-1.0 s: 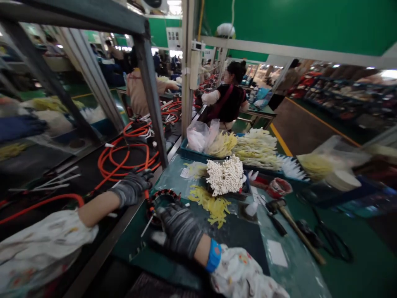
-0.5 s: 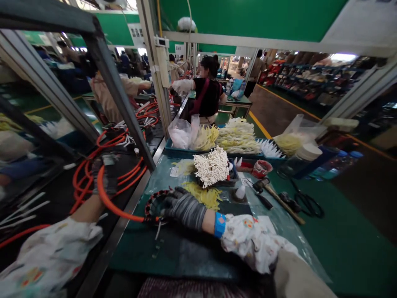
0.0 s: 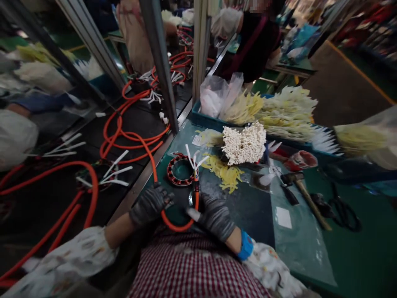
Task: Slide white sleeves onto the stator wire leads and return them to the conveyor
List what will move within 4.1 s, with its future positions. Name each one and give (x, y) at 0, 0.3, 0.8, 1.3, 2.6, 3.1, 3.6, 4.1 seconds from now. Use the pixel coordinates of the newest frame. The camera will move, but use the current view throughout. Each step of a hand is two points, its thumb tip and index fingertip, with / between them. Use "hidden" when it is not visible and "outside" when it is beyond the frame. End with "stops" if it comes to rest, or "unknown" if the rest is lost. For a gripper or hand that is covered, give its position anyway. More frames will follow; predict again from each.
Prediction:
stator with orange cable and white-sleeved leads: (181, 173) (181, 173) (184, 184) (183, 186) (193, 186) (193, 187) (185, 180) (180, 185)
left hand: (166, 200)/(171, 201) (170, 187)/(179, 178) (192, 181)/(193, 171) (192, 164)/(195, 166) unknown

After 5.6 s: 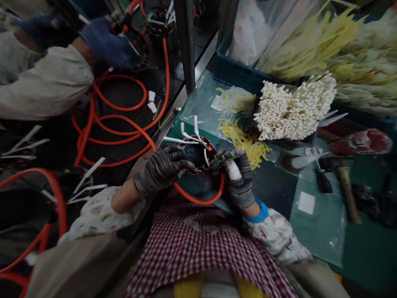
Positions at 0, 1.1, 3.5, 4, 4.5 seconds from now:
stator with orange cable and white-sleeved leads: (197, 159) (195, 158) (206, 173) (209, 173) (204, 170)
left hand: (184, 166)/(193, 170) (191, 163)/(189, 146) (206, 197)/(208, 167) (211, 194)/(210, 166) (203, 184)/(204, 161)
right hand: (228, 158)/(225, 156) (188, 168)/(187, 162) (208, 192)/(204, 178) (214, 189)/(208, 181) (219, 186)/(216, 179)

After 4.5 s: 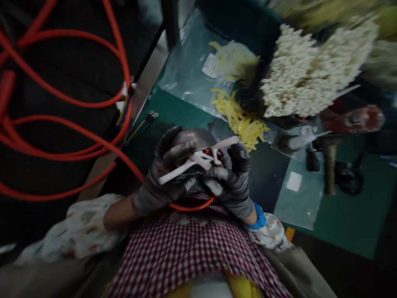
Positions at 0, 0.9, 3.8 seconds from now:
stator with orange cable and white-sleeved leads: (196, 157) (198, 162) (189, 146)
left hand: (195, 175)/(197, 147) (198, 173)/(185, 140) (182, 159)/(193, 148)

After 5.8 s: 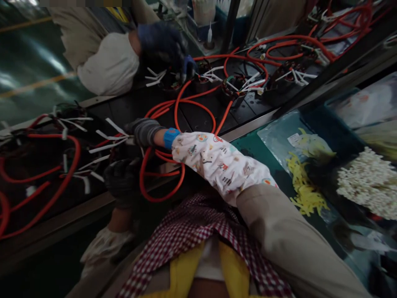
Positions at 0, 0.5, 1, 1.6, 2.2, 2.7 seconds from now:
stator with orange cable and white-sleeved leads: (127, 149) (127, 150) (124, 147) (122, 144) (116, 144) (116, 144)

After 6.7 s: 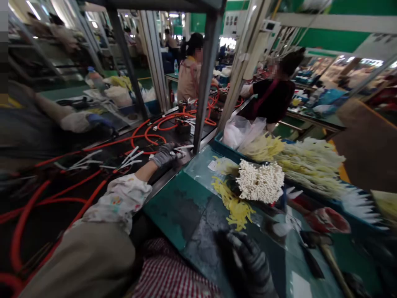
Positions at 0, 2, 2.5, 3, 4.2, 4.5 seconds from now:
stator with orange cable and white-sleeved leads: (177, 156) (201, 209) (207, 217) (200, 222) (207, 230) (208, 229)
right hand: (235, 245)/(225, 237) (215, 214)/(209, 211) (190, 267)/(198, 253) (214, 255)/(212, 237) (214, 254)/(214, 248) (218, 266)/(227, 242)

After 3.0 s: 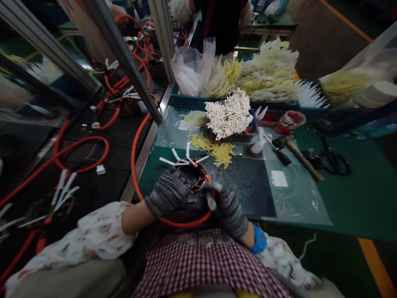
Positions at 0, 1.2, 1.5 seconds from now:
left hand: (192, 191)/(191, 183) (207, 190)/(214, 179) (211, 180)/(215, 177)
right hand: (212, 195)/(205, 185) (211, 195)/(210, 191) (215, 201)/(215, 181)

